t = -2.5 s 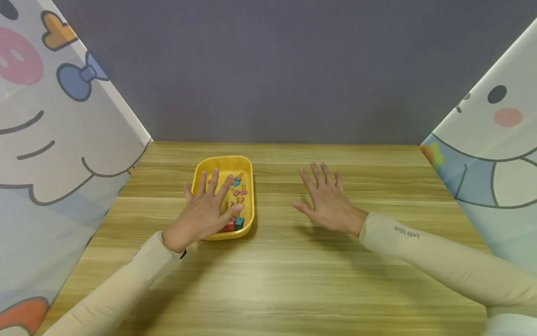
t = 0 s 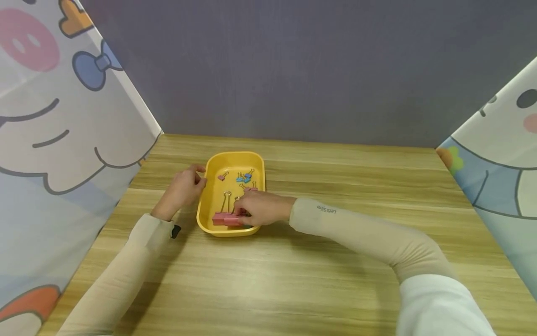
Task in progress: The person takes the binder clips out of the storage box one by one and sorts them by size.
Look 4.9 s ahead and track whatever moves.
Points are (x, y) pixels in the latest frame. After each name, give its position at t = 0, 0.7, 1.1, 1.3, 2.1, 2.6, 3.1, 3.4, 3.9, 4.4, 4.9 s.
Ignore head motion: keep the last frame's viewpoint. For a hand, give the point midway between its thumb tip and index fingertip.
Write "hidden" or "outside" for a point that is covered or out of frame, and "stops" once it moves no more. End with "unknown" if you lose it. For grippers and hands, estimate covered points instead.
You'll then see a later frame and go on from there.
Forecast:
large pink binder clip: (233, 220) (234, 207) (255, 190) (268, 182) (297, 176) stops
right hand: (235, 224) (238, 212) (258, 195) (270, 186) (301, 180) (303, 180) (302, 181) (299, 182) (282, 176) (260, 177) (236, 196)

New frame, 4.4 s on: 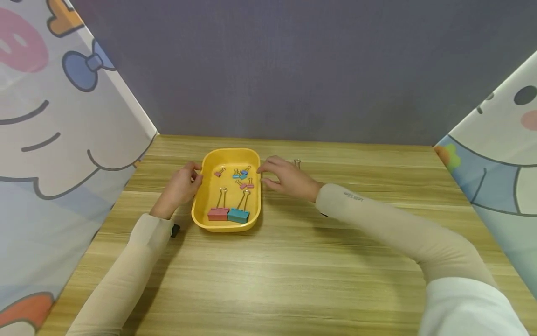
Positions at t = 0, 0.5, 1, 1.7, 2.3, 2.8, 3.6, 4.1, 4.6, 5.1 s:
large pink binder clip: (218, 214) (218, 214) (218, 214) (217, 215) (218, 211) (228, 200) (283, 175) (316, 170) (315, 177) (314, 178)
right hand: (258, 177) (233, 198) (225, 211) (217, 219) (220, 214) (231, 203) (289, 179) (321, 172) (321, 179) (319, 179)

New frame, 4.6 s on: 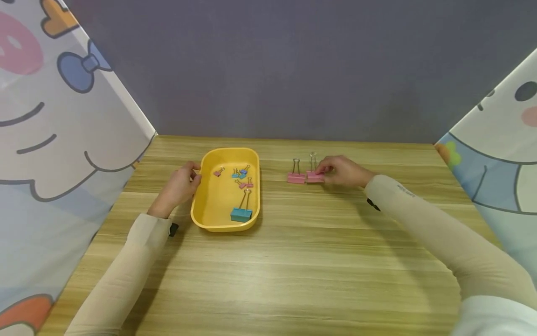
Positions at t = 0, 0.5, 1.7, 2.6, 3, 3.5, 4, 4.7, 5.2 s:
large blue binder clip: (241, 215) (241, 215) (241, 215) (241, 215) (241, 215) (239, 216) (236, 217) (235, 213) (237, 199)
right hand: (321, 178) (318, 179) (300, 174) (241, 198) (234, 213) (236, 220) (234, 218) (232, 216) (238, 202)

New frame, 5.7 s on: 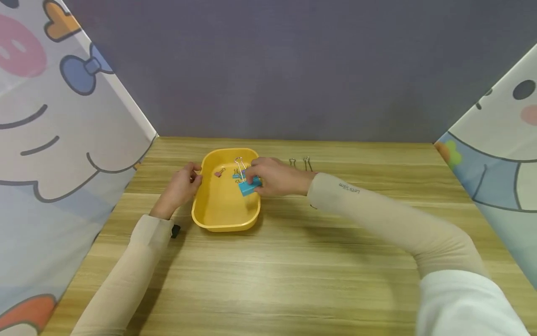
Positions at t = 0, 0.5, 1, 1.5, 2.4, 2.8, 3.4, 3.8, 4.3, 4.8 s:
large blue binder clip: (248, 187) (281, 171) (310, 168) (331, 170) (331, 177) (318, 175) stops
right hand: (252, 190) (283, 176) (312, 171) (333, 173) (330, 179) (324, 169) (291, 167) (268, 172) (243, 177) (230, 177)

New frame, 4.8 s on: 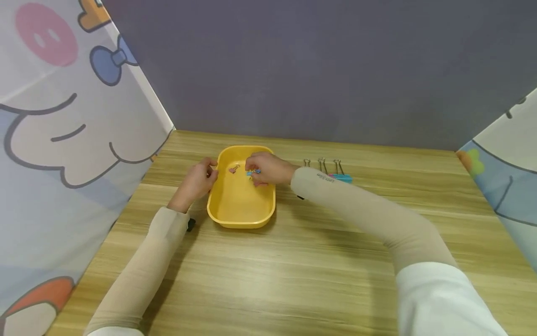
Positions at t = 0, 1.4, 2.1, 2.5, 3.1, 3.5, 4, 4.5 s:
small blue binder clip: (249, 174) (248, 166) (271, 151) (289, 172) (296, 196) stops
right hand: (246, 174) (247, 168) (272, 154) (292, 175) (298, 199) (297, 203) (297, 200) (284, 181)

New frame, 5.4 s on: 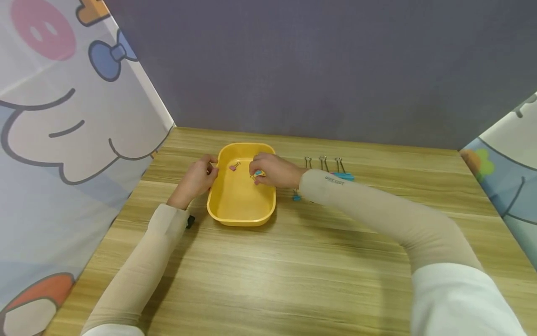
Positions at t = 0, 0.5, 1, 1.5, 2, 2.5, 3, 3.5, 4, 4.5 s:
small pink binder clip: (256, 180) (255, 180) (254, 181) (251, 182) (250, 175) (262, 168) (284, 170) (298, 184) (307, 197) (307, 198)
right hand: (251, 182) (253, 183) (254, 183) (251, 184) (248, 178) (262, 173) (284, 172) (298, 186) (308, 200) (306, 203)

